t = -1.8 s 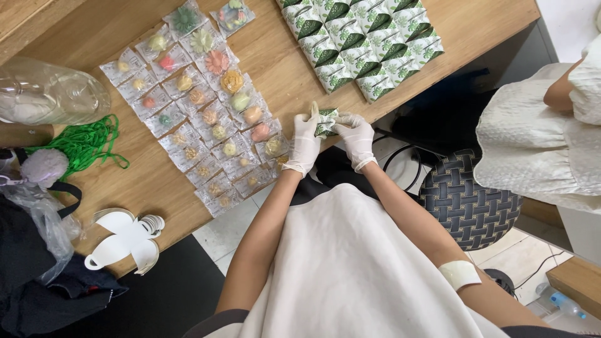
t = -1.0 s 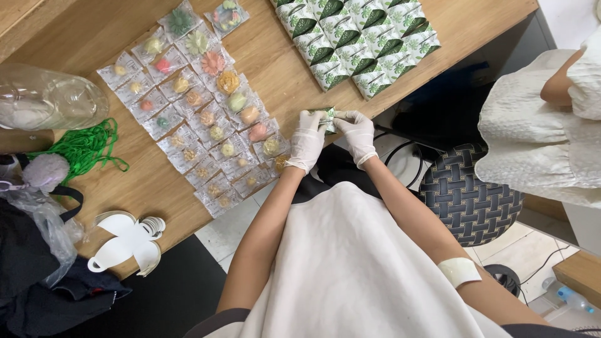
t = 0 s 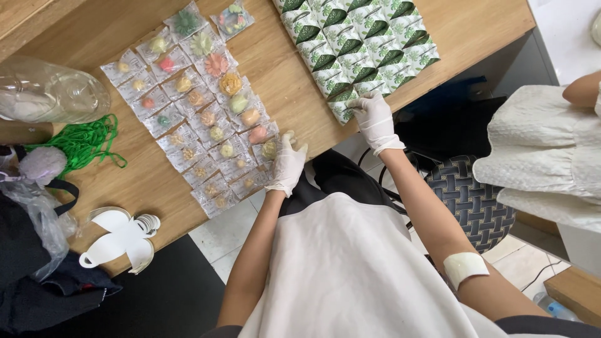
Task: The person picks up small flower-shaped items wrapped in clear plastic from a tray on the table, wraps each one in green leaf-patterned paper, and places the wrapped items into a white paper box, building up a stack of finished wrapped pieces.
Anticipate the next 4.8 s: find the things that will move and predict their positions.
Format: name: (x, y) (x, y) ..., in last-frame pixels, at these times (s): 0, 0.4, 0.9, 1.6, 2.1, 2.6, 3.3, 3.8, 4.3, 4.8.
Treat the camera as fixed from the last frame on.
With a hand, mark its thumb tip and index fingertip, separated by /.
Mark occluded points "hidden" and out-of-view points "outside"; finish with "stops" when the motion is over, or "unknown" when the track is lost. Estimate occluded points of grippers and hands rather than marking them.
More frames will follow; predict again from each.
green leaf-patterned paper box: (344, 109) (346, 108) (336, 127) stops
leaf-patterned petal-fold paper box, white inside: (125, 238) (125, 238) (125, 238) (114, 266) (78, 286) (219, 157) (212, 166) (212, 166) (228, 170) (224, 164)
multicoloured flower in clear plastic wrapper: (232, 19) (232, 19) (232, 19) (232, 19) (232, 19) (232, 19) (232, 39) (233, 53) (246, 164) (239, 155)
left hand: (306, 146)/(292, 133) (304, 152)/(289, 139) (240, 179)/(229, 173) (124, 272)/(115, 270) (121, 283)/(122, 277) (237, 192)/(237, 184) (246, 247)/(222, 248) (232, 211)/(211, 213) (216, 176)/(215, 181) (225, 177)/(226, 180)
right hand: (352, 111)/(350, 105) (352, 108)/(351, 103) (345, 114)/(345, 101) (257, 147)/(246, 137) (269, 138)/(261, 127) (265, 79)/(264, 77) (190, 45)/(192, 40) (225, 54)/(224, 47) (243, 167)/(246, 155) (234, 162)/(241, 145)

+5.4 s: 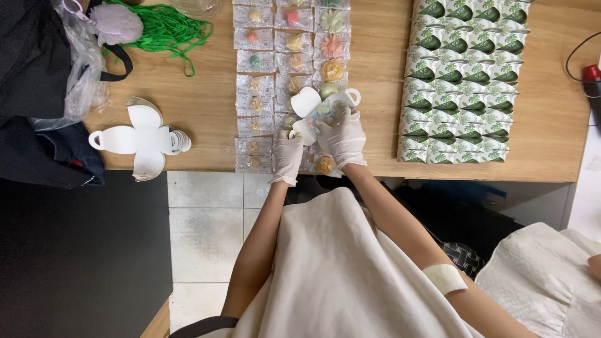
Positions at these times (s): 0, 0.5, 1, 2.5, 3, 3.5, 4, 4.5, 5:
leaf-patterned petal-fold paper box, white inside: (316, 120) (321, 119) (321, 119) (317, 116) (317, 112) (319, 113) (324, 111) (334, 111) (345, 115)
left hand: (300, 132)/(297, 135) (304, 130)/(302, 132) (311, 124)/(308, 129) (308, 131)/(294, 107) (308, 127)/(293, 104) (323, 124)/(306, 101) (321, 130)/(317, 96) (340, 126)/(332, 95) (333, 120)/(314, 91)
right hand: (319, 122)/(339, 105) (340, 117)/(345, 103) (334, 123)/(335, 111) (325, 125)/(316, 118) (332, 117)/(327, 103) (337, 111)/(339, 99) (338, 115)/(339, 100) (339, 118)/(341, 104) (357, 121)/(358, 113)

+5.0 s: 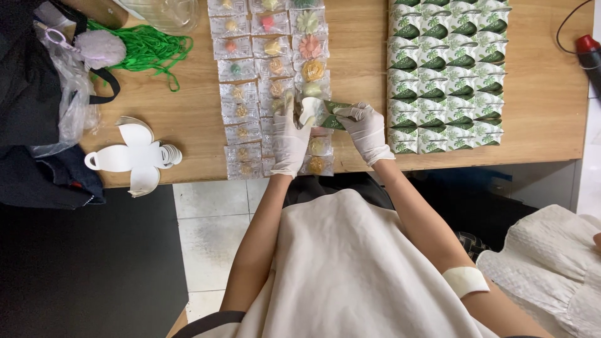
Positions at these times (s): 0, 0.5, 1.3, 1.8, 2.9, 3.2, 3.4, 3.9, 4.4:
left hand: (314, 119)/(292, 93) (320, 134)/(316, 107) (322, 129)/(314, 119) (303, 125)/(306, 107) (302, 115)/(284, 98) (305, 109)/(301, 103) (312, 107)/(298, 87) (321, 108)/(302, 82) (319, 108)/(301, 86)
right hand: (338, 118)/(337, 110) (325, 125)/(326, 119) (328, 122)/(334, 111) (332, 111)/(315, 107) (336, 111)/(338, 107) (334, 114)/(336, 108) (334, 115)/(337, 109) (337, 116)/(337, 105) (339, 118)/(339, 101)

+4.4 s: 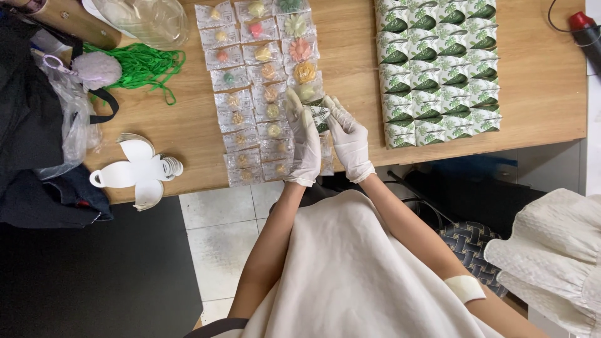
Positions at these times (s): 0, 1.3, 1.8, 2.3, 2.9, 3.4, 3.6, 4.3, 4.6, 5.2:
leaf-patterned petal-fold paper box, white inside: (318, 115) (329, 119) (328, 116) (325, 120) (335, 13) outside outside stops
leaf-patterned petal-fold paper box, white inside: (144, 171) (144, 171) (144, 171) (144, 171) (144, 171) (144, 171) (144, 171) (144, 171) (144, 171) (121, 172)
left hand: (307, 111)/(288, 91) (329, 121)/(327, 118) (323, 117)/(318, 113) (324, 120)/(311, 115) (269, 170)/(248, 169) (257, 214)/(239, 222) (256, 210)/(236, 217) (178, 213)/(169, 221) (120, 206)/(114, 229) (120, 203)/(124, 211)
right hand: (329, 119)/(328, 101) (340, 113)/(342, 104) (338, 112)/(341, 101) (334, 122)/(329, 107) (345, 9)/(341, 7) outside (341, 9)/outside (339, 30)/outside (331, 114)/(328, 96) (332, 143)/(331, 129)

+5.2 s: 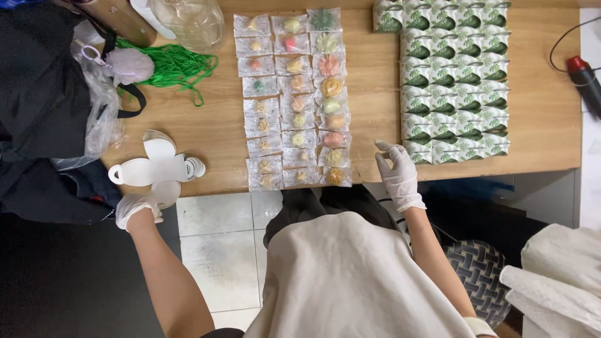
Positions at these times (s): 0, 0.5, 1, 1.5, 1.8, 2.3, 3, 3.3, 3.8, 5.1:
leaf-patterned petal-fold paper box, white inside: (161, 169) (159, 183) (211, 124) (327, 157) (317, 157) (318, 143) (322, 135) (318, 144) (321, 149) (373, 149)
dark green flower in clear plastic wrapper: (323, 20) (323, 20) (323, 20) hidden hidden hidden (345, 129) (336, 130) (325, 151) (383, 133)
left hand: (153, 200)/(155, 209) (128, 205)/(129, 214) (197, 188)/(195, 189) (307, 206)/(308, 200) (311, 213)/(308, 205) (300, 187)/(300, 180) (293, 159)/(296, 163) (285, 160)/(287, 164) (290, 160)/(291, 164) (347, 154)/(340, 153)
right hand: (377, 156)/(379, 143) (372, 167)/(372, 156) (369, 121)/(366, 112) (326, 11)/(321, 9) (308, 2)/outside outside (353, 133)/(350, 120) (347, 132)/(343, 120) (330, 147)/(323, 135) (393, 132)/(387, 125)

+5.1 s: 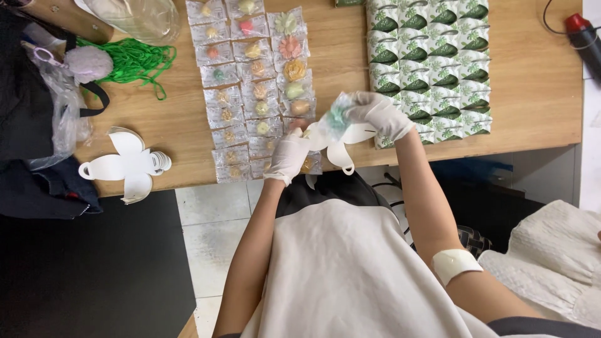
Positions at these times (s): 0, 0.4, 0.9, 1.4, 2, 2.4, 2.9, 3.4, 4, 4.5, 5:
leaf-patterned petal-fold paper box, white inside: (334, 133) (293, 158) (236, 215) (211, 190) (267, 110) (325, 112) (333, 112) (341, 136) (342, 140) (343, 134) (349, 143)
dark green flower in clear plastic wrapper: (338, 116) (316, 34) (275, 8) outside stops
golden yellow flower in clear plastic wrapper: (307, 164) (307, 164) (307, 164) (307, 164) (311, 170) (311, 166) (369, 170) (350, 140) (344, 135) (344, 130) (349, 142)
left hand: (306, 140)/(301, 138) (251, 192)/(254, 194) (227, 276)/(237, 283) (189, 240)/(198, 242) (233, 154)/(237, 152) (278, 134)/(282, 133) (306, 139)/(302, 143) (314, 132)/(311, 124) (322, 136)/(315, 137) (323, 113)/(310, 104) (348, 114)/(342, 114)
right hand: (348, 115)/(343, 107) (326, 35)/(327, 30) (280, 1)/outside (298, 75)/(309, 70) (308, 160)/(342, 171) (317, 159)/(319, 166) (357, 168)/(384, 159) (345, 143)/(362, 122) (337, 139)/(359, 118) (343, 137)/(360, 119) (349, 173)/(349, 177)

